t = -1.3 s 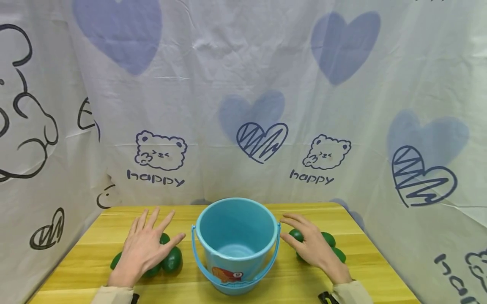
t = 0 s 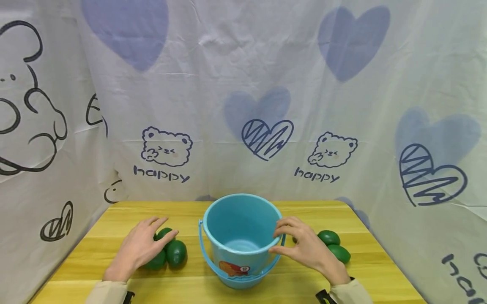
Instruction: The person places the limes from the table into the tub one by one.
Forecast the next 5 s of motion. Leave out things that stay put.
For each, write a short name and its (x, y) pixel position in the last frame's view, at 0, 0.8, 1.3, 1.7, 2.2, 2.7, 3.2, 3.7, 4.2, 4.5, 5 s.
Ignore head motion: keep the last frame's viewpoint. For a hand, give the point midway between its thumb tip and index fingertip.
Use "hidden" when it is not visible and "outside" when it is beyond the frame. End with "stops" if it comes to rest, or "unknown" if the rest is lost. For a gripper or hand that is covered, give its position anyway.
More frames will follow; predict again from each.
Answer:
green lime: (129, 254) (129, 254) (136, 253) (138, 252) (137, 248) (138, 235) (155, 223) (177, 214) (188, 206) (199, 206) (212, 212)
left hand: (175, 220) (147, 231) (142, 244) (144, 243) (143, 238) (148, 225) (167, 212) (185, 205) (197, 196) (203, 198) (216, 206)

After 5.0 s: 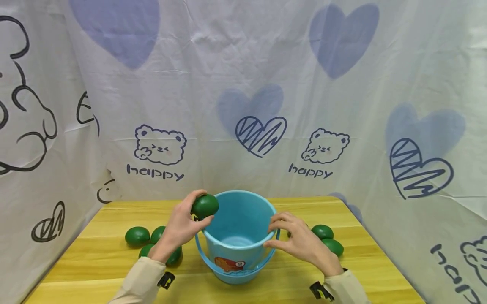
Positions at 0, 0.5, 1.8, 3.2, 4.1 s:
left hand: (211, 203) (216, 207) (193, 205) (155, 210) (141, 222)

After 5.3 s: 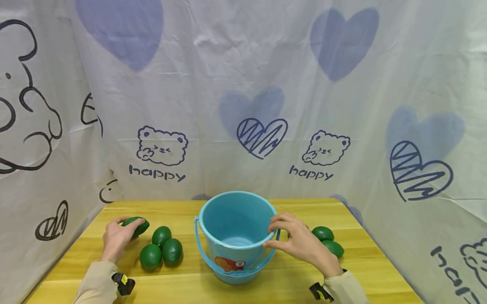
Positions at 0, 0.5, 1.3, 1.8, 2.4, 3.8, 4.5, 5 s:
green lime: (136, 226) (148, 218) (164, 209) (180, 206) (208, 215) (245, 244) stops
left hand: (141, 216) (155, 207) (174, 199) (189, 197) (215, 211) (217, 214) (203, 209) (186, 207)

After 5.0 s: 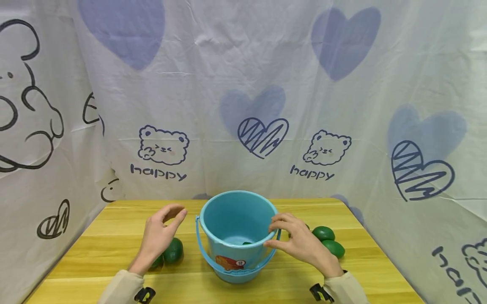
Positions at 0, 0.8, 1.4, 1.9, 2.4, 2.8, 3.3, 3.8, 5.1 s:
green lime: (157, 261) (157, 261) (157, 261) (153, 256) (152, 261) (151, 249) (163, 224) (184, 210) (213, 214)
left hand: (187, 207) (165, 217) (162, 235) (162, 242) (161, 252) (160, 241) (176, 216) (191, 203) (218, 208)

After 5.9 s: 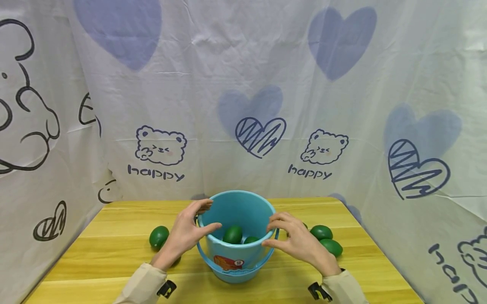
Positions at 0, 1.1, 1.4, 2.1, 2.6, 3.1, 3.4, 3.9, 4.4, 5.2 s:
green lime: (159, 237) (159, 237) (159, 237) (159, 237) (146, 235) (147, 233) (143, 232) (140, 226) (150, 219) (172, 214)
green lime: (176, 261) (135, 255) (155, 254) (142, 256) stops
left hand: (217, 209) (192, 205) (176, 206) (155, 218) (152, 223) (153, 221) (150, 220) (148, 215) (159, 211) (181, 205)

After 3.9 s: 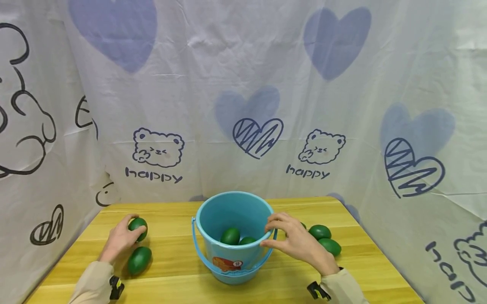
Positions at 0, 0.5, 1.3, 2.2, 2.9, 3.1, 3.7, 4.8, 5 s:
green lime: (138, 229) (148, 222) (169, 216) (180, 209) (195, 209) (202, 212) (209, 217) (235, 237) (235, 237)
left hand: (146, 218) (156, 213) (179, 207) (188, 200) (202, 204) (209, 206) (217, 211) stops

